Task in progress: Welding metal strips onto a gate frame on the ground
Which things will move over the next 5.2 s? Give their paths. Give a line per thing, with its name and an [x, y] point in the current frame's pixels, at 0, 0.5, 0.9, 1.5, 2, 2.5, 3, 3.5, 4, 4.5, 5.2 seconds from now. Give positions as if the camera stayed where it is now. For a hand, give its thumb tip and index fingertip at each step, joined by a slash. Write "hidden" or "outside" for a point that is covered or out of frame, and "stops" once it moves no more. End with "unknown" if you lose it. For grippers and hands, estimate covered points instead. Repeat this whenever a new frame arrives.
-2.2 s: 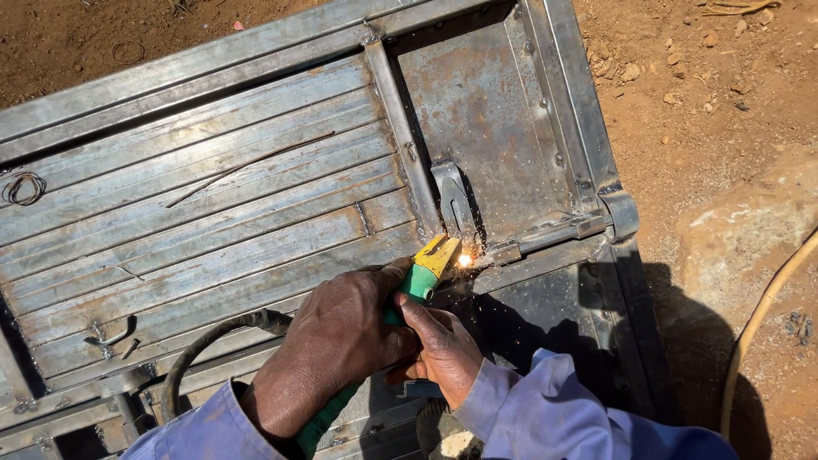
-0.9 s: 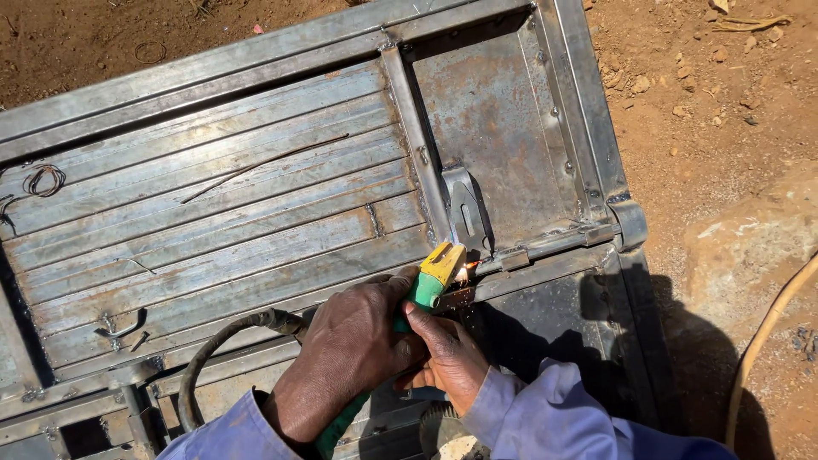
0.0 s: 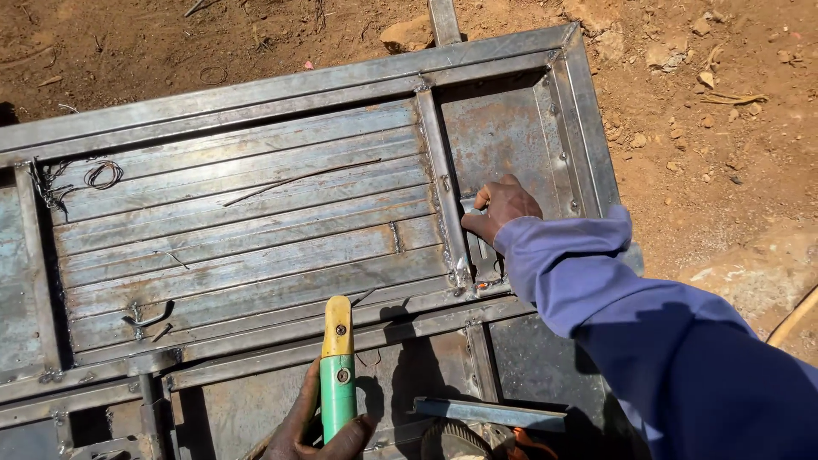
green and yellow electrode holder: [337, 381] [355, 401] [362, 416] [364, 434] [340, 447] [415, 426] [483, 383] [474, 370] [471, 361] [477, 367] [462, 370]
slotted metal hasp: [481, 240] [488, 242] [488, 242] [488, 242] [484, 240] [506, 348] stops
short angle iron piece: [489, 414] [492, 418] [534, 335] [504, 355] [517, 356] stops
left hand: [369, 411]/[326, 346] [385, 438]/[334, 371] outside/[337, 393] outside/[334, 413] outside/[313, 426] outside/[389, 405] [492, 415]/[481, 368] [482, 401]/[468, 354] [474, 401]/[475, 349] [468, 404]/[476, 351] [473, 412]/[465, 358]
right hand: [469, 223]/[481, 217] [516, 423]/[529, 402] [542, 397]/[552, 373] [524, 396]/[541, 370] [471, 222]/[475, 205] [523, 433]/[524, 427] [468, 425]/[480, 389] [462, 414]/[472, 381] [453, 429]/[465, 397] [448, 436]/[440, 396] [443, 430]/[462, 400]

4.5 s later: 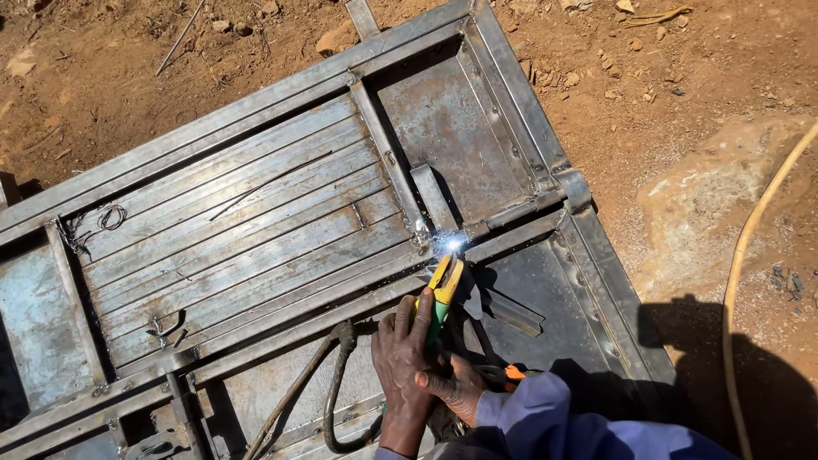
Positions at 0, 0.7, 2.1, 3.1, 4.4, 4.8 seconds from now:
right hand: [419, 372]/[421, 348] [423, 374]/[452, 354] [426, 363]/[450, 345] [425, 364]/[446, 345] [422, 364]/[420, 346] [421, 363]/[419, 345]

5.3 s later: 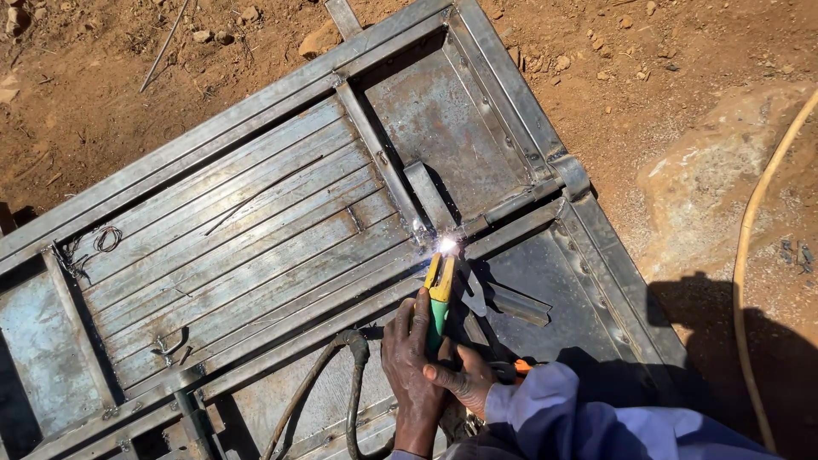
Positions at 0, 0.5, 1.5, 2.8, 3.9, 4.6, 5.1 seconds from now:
right hand: [428, 367]/[442, 344] [427, 366]/[422, 345] [434, 366]/[442, 346] [435, 365]/[431, 347] [439, 365]/[430, 344] [440, 368]/[429, 352] [441, 364]/[445, 350]

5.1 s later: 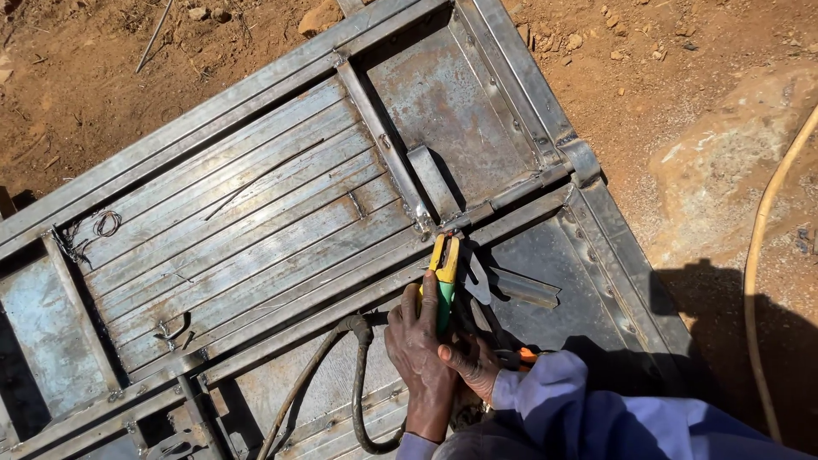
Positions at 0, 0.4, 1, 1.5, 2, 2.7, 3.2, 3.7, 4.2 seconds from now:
green and yellow electrode holder: [444, 293] [442, 293] [441, 294] [455, 287] [455, 286] [452, 295] [455, 283] [353, 346] [348, 355]
slotted metal hasp: [474, 277] [474, 277] [474, 277] [474, 277] [474, 277] [474, 277] [474, 277] [474, 277] [454, 223]
left hand: [448, 318]/[426, 273] [448, 321]/[427, 274] [446, 321]/[425, 273] [453, 307]/[441, 264] [454, 308]/[444, 262] [456, 315]/[441, 269] [448, 306]/[442, 262] [381, 363]/[325, 318] [381, 370]/[315, 330]
right hand: [443, 351]/[447, 337] [444, 350]/[449, 330] [445, 350]/[454, 332] [433, 386]/[420, 372] [477, 369]/[466, 364] [496, 417]/[486, 414] [457, 431]/[453, 432] [489, 294]/[464, 313] [451, 222]/[467, 235]

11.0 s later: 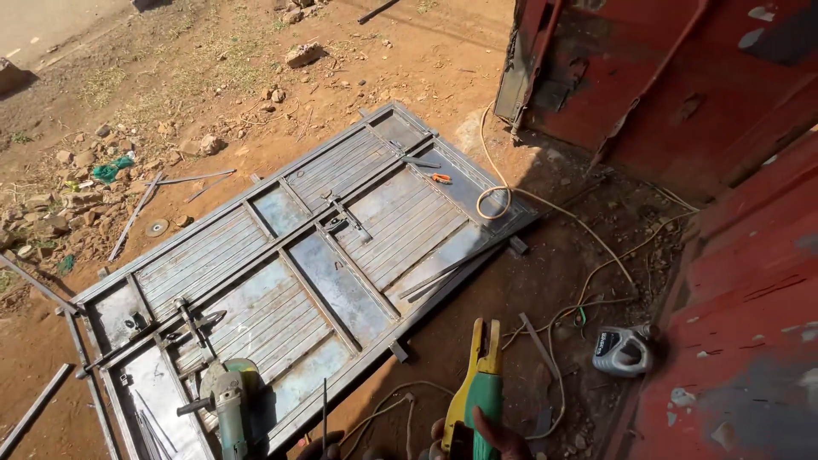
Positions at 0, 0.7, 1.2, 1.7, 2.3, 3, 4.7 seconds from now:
green and yellow electrode holder: hidden [436, 418] [392, 412] [398, 399] [489, 322] [593, 242] hidden
long welding electrode rod: hidden [377, 394] [356, 344] [380, 305] [477, 224] [532, 168] hidden

